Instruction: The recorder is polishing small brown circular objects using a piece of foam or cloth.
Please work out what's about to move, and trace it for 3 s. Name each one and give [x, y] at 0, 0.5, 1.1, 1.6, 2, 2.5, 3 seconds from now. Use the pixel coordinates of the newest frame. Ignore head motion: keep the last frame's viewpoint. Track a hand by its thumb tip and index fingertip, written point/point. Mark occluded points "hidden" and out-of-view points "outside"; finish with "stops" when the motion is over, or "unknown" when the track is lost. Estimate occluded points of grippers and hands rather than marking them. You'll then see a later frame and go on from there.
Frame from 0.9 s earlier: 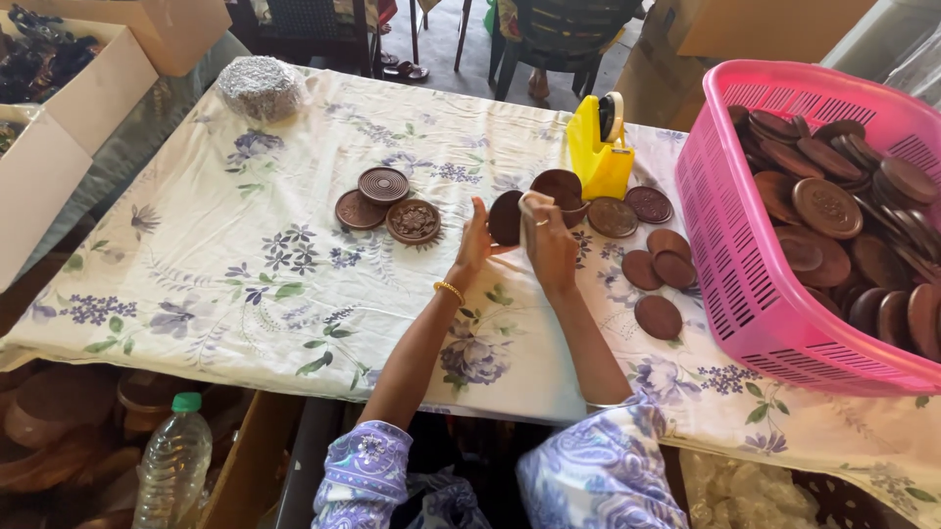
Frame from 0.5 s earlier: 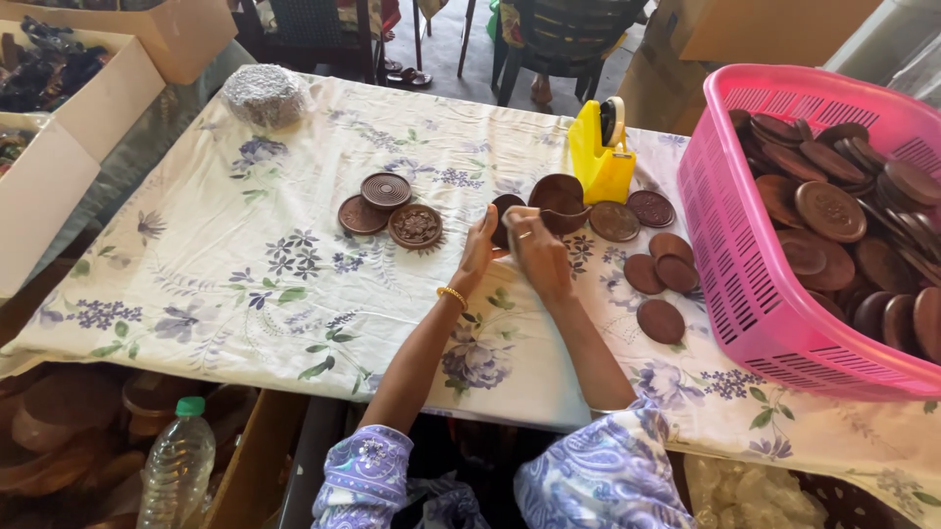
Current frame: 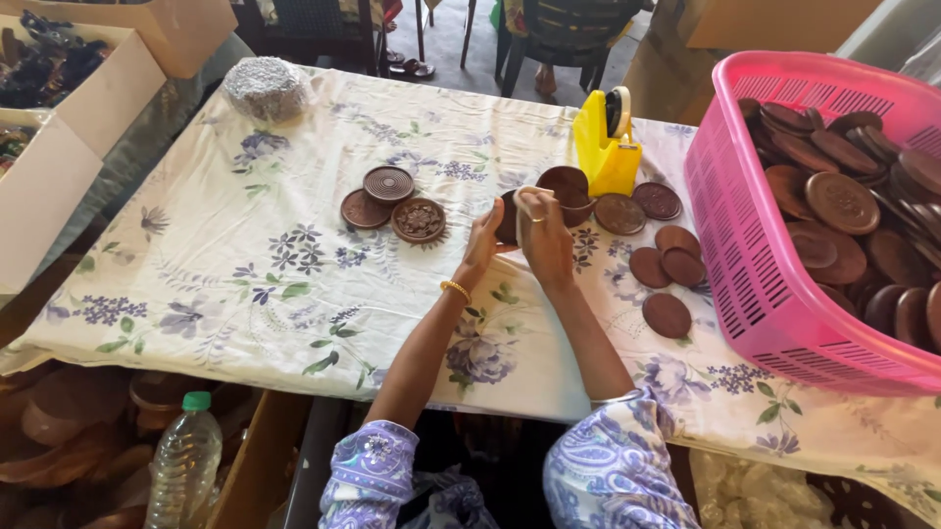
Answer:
dark brown wooden coaster: [512, 217] [505, 206] [497, 220] [490, 202] [510, 238] [531, 262] [517, 216]
pale foam polishing piece: [526, 206] hidden hidden [503, 234] [519, 227] [534, 213] [529, 223]
left hand: [496, 199]/[516, 206] [480, 196]/[512, 190] [479, 201]/[509, 193] [462, 192]/[479, 188] [504, 209]/[509, 221] [528, 239]/[529, 239] [497, 204]/[503, 202]
right hand: [517, 214]/[516, 197] [513, 222]/[504, 192] [499, 222]/[501, 192] [509, 222]/[527, 207] [526, 212]/[530, 200] [537, 207]/[544, 208] [534, 209]/[540, 210]

